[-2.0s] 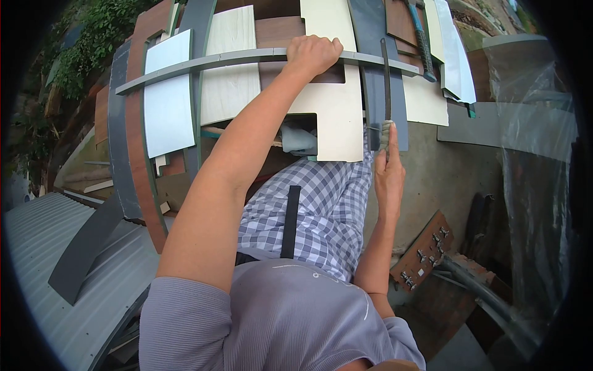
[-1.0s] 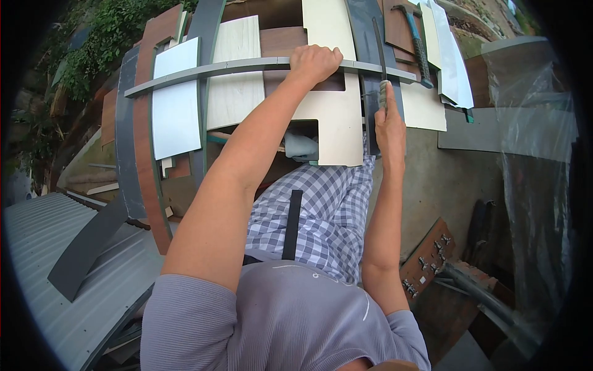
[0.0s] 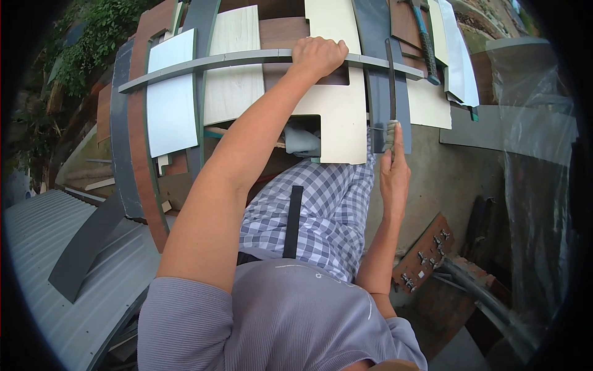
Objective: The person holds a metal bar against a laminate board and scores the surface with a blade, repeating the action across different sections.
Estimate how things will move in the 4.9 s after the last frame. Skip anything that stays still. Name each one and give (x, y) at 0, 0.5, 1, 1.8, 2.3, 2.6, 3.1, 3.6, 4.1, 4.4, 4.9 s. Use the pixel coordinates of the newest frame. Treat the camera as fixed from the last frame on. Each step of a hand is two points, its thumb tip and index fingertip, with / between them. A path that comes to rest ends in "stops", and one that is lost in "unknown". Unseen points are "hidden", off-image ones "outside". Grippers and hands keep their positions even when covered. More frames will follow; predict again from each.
hacksaw blade with wrapped handle: (393, 97) (392, 94) (391, 69) (391, 92) (394, 66) (398, 103) (400, 78) (399, 61) (400, 101) (398, 66) (399, 83)
right hand: (391, 152)/(401, 125) (390, 147)/(400, 120) (389, 115)/(397, 90) (389, 144)/(399, 118) (392, 114)/(401, 88) (391, 160)/(404, 132) (397, 129)/(407, 103) (397, 110)/(405, 84) (397, 157)/(408, 130) (396, 115)/(406, 91) (396, 135)/(407, 109)

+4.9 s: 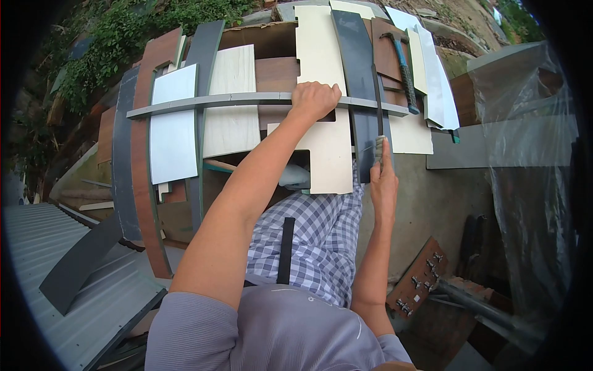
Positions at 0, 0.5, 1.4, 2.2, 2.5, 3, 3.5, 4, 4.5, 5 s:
hacksaw blade with wrapped handle: (380, 117) (380, 141) (379, 106) (379, 126) (379, 106) (380, 142) (380, 127) (377, 96) (379, 113) (383, 149)
right hand: (378, 165)/(388, 140) (375, 193)/(386, 168) (378, 151)/(387, 127) (377, 177)/(385, 153) (379, 150)/(388, 127) (376, 195)/(386, 170) (377, 176)/(386, 152) (378, 141)/(385, 118) (378, 159)/(387, 135) (375, 202)/(387, 177)

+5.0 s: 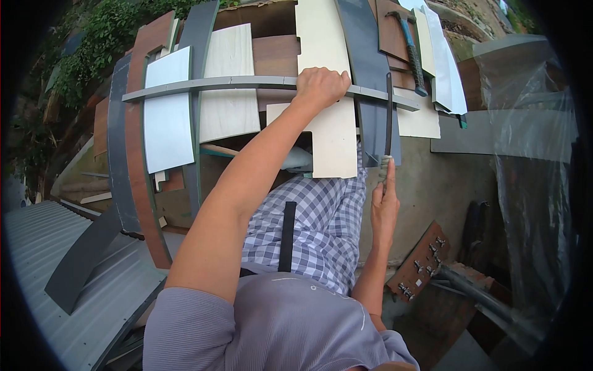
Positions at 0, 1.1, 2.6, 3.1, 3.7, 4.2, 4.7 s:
long grey metal bar: (271, 82) (235, 69) (233, 62) stops
hacksaw blade with wrapped handle: (389, 132) (342, 59) (349, 89) (343, 54) (339, 42) (343, 55) (349, 90)
left hand: (343, 75)/(328, 90) (290, 45)/(276, 60) (287, 37)/(279, 50) stops
right hand: (381, 187)/(393, 161) (349, 107)/(352, 80) (354, 145)/(359, 117) (348, 103)/(353, 75) (346, 87)/(349, 60) (350, 104)/(354, 76) (355, 144)/(360, 115)

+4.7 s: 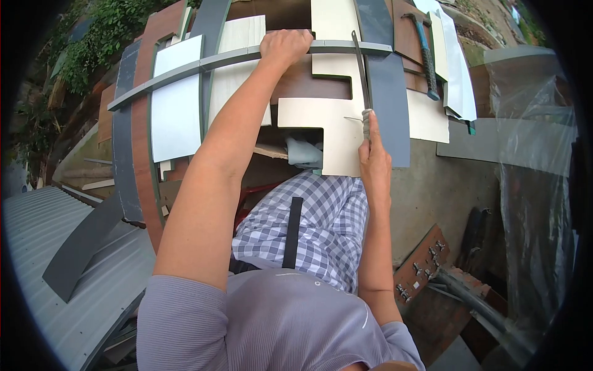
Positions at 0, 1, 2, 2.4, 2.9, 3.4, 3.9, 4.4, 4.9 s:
hacksaw blade with wrapped handle: (364, 88) (357, 39) (362, 76) (358, 45) (363, 89) (357, 39) (363, 78) (363, 57) (360, 54)
right hand: (366, 142)/(374, 114) (361, 83)/(365, 57) (367, 131)/(372, 102) (364, 92)/(368, 66) (366, 143)/(372, 113) (361, 84)/(365, 57) (365, 133)/(371, 103) (371, 106)/(374, 78) (365, 102)/(368, 73)

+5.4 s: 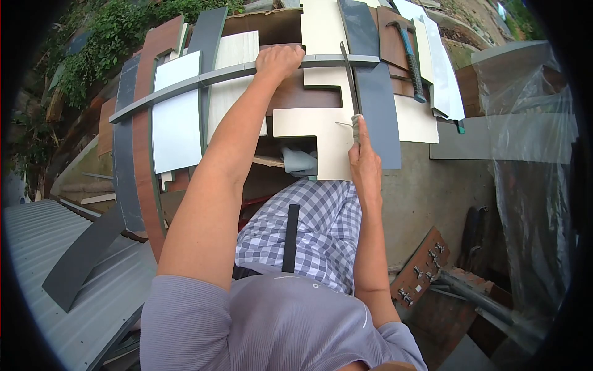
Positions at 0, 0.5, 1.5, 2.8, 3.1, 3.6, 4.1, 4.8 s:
hacksaw blade with wrapped handle: (354, 96) (342, 48) (349, 70) (350, 73) (343, 48) (347, 65) (354, 100) (343, 49)
right hand: (357, 147)/(363, 120) (349, 90)/(352, 65) (353, 118)/(359, 91) (356, 121)/(361, 94) (347, 91)/(353, 65) (351, 111)/(356, 84) (355, 153)/(363, 125) (346, 91)/(352, 65)

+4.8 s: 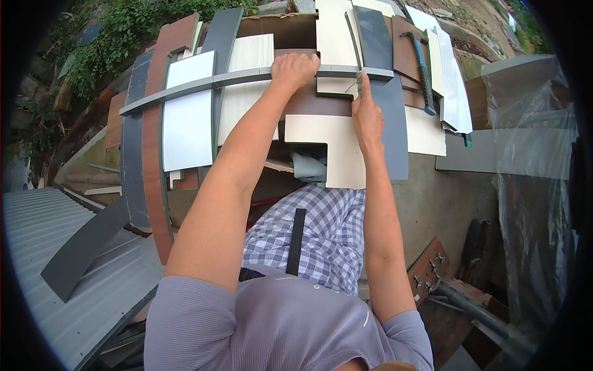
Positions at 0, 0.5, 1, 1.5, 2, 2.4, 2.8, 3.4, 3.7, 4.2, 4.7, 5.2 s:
hacksaw blade with wrapped handle: (358, 58) (364, 108) (362, 87) (360, 71) (364, 93) (362, 78) (366, 117) (361, 71) (364, 107) (361, 72) (364, 102) (363, 82)
right hand: (359, 100)/(365, 75) (365, 160)/(373, 131) (362, 137)/(371, 110) (360, 119)/(369, 93) (360, 141)/(371, 114) (362, 123)/(369, 97) (366, 169)/(375, 141) (362, 117)/(369, 91) (364, 160)/(372, 131) (360, 118)/(368, 92) (364, 152)/(371, 124) (365, 129)/(372, 103)

